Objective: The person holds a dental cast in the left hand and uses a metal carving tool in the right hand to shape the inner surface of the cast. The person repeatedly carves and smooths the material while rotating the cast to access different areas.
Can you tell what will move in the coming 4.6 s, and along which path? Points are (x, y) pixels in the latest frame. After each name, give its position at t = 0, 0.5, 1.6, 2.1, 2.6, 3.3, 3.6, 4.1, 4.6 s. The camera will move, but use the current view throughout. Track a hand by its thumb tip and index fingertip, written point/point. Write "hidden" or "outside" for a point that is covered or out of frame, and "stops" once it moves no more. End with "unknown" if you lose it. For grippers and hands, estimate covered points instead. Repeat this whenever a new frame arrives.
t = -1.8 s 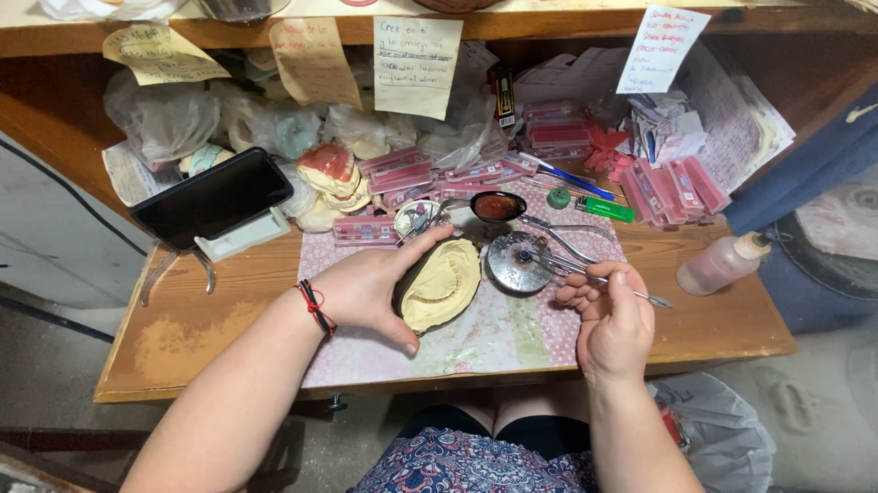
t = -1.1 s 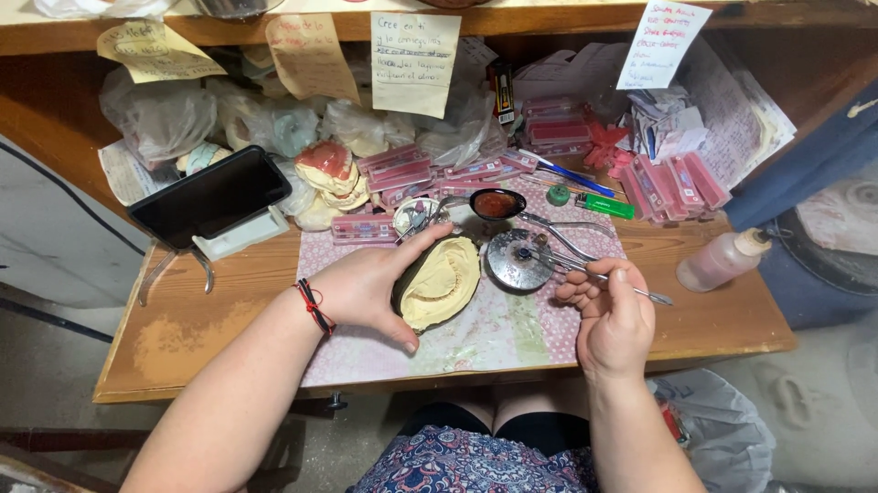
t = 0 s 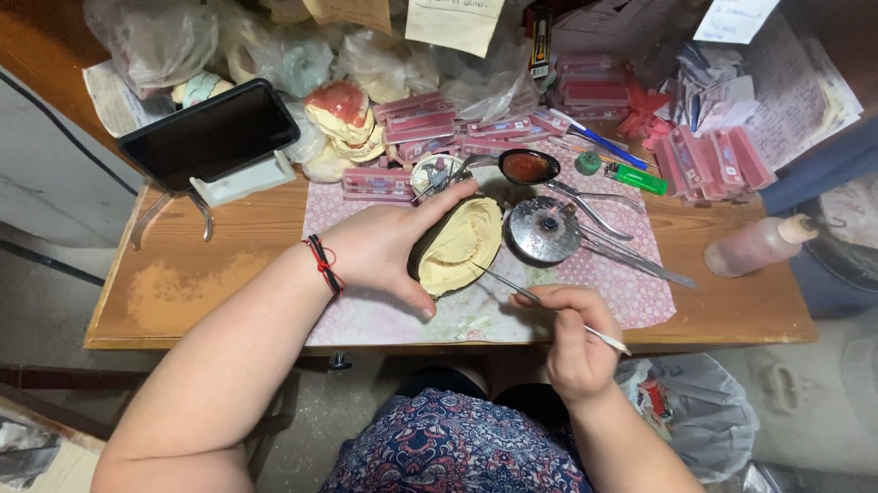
thin metal carving tool: (553, 308) (540, 307) (492, 271) (498, 261) (504, 272) (510, 260) (510, 266) (523, 290) (531, 291)
left hand: (432, 320)/(468, 184) (431, 322)/(467, 188) (421, 322)/(463, 188) (424, 321)/(461, 187) (423, 321)/(458, 187) (422, 320)/(458, 188) (424, 322)/(459, 184) (421, 320)/(458, 187) (414, 324)/(461, 191)
right hand: (567, 307)/(542, 303) (549, 304)/(527, 304) (480, 256)/(485, 274) (487, 241)/(479, 263) (496, 263)/(472, 271) (504, 247)/(482, 262) (498, 250)/(487, 267) (511, 278)/(482, 275) (519, 282)/(490, 279)

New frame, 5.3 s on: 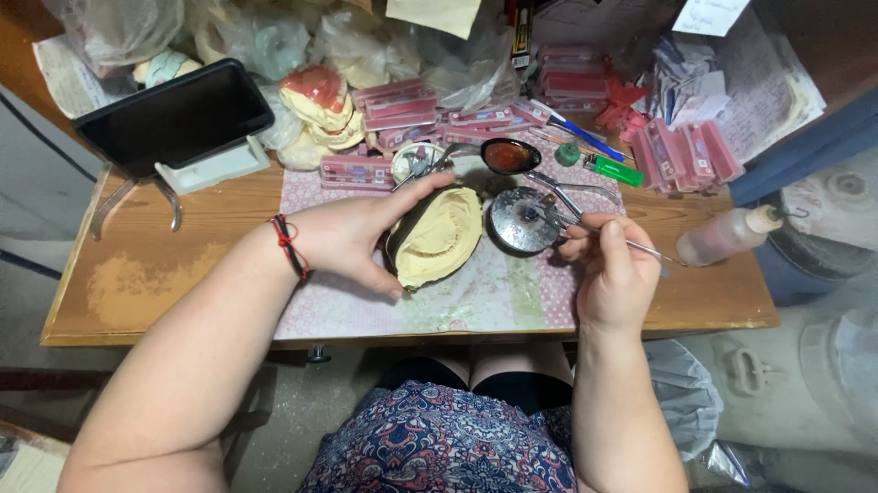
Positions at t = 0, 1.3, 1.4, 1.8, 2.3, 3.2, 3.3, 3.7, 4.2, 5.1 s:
right hand: (614, 223)/(591, 221) (631, 232)/(606, 228) (631, 232)/(606, 228) (632, 232)/(607, 228) (635, 230)/(608, 227) (630, 232)/(604, 232) stops

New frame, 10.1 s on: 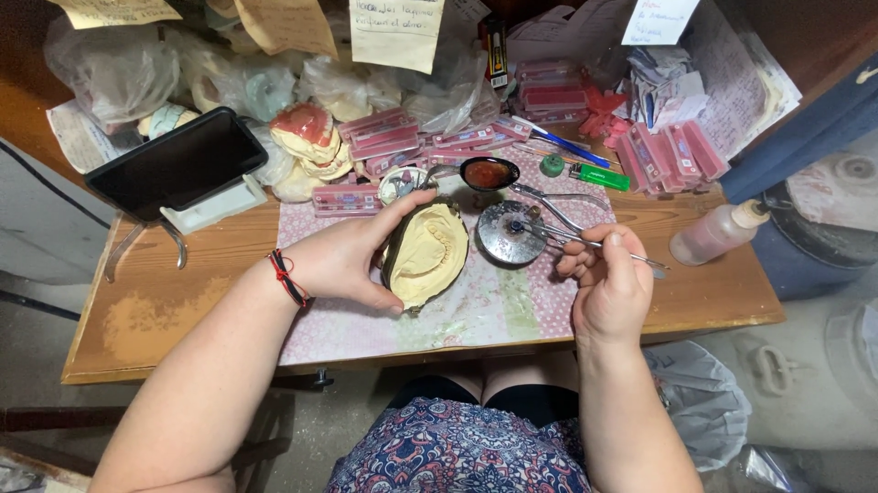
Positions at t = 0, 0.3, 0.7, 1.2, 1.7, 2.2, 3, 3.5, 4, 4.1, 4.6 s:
thin metal carving tool: (595, 245) (593, 246) (594, 245) (595, 245) (595, 246) (594, 246) (596, 245) (590, 294) (507, 304) stops
right hand: (616, 236)/(593, 236) (614, 236)/(591, 237) (614, 236)/(591, 237) (615, 236)/(592, 237) (613, 237)/(591, 238) (614, 236)/(591, 239) (615, 237)/(593, 238) (599, 275)/(561, 274) (518, 302)/(500, 302) (518, 302)/(498, 302) (509, 298)/(490, 305)

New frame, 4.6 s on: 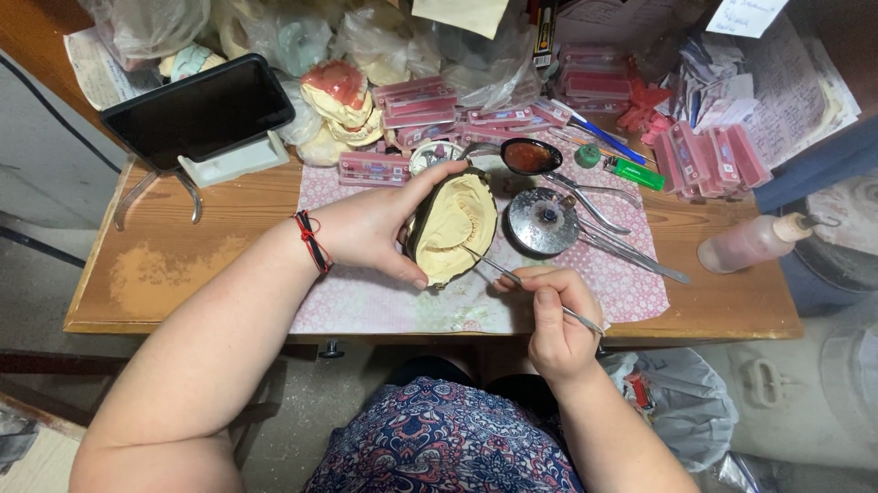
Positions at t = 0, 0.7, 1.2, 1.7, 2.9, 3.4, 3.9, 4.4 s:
thin metal carving tool: (534, 290) (510, 263) (514, 261) (511, 276) (520, 271) (526, 288) (547, 285) (555, 281)
right hand: (545, 284)/(521, 290) (497, 245)/(489, 268) (503, 243)/(486, 259) (508, 262)/(477, 265) (497, 249)/(490, 265) (517, 278)/(487, 264) (531, 276)/(500, 272) (543, 264)/(518, 275)

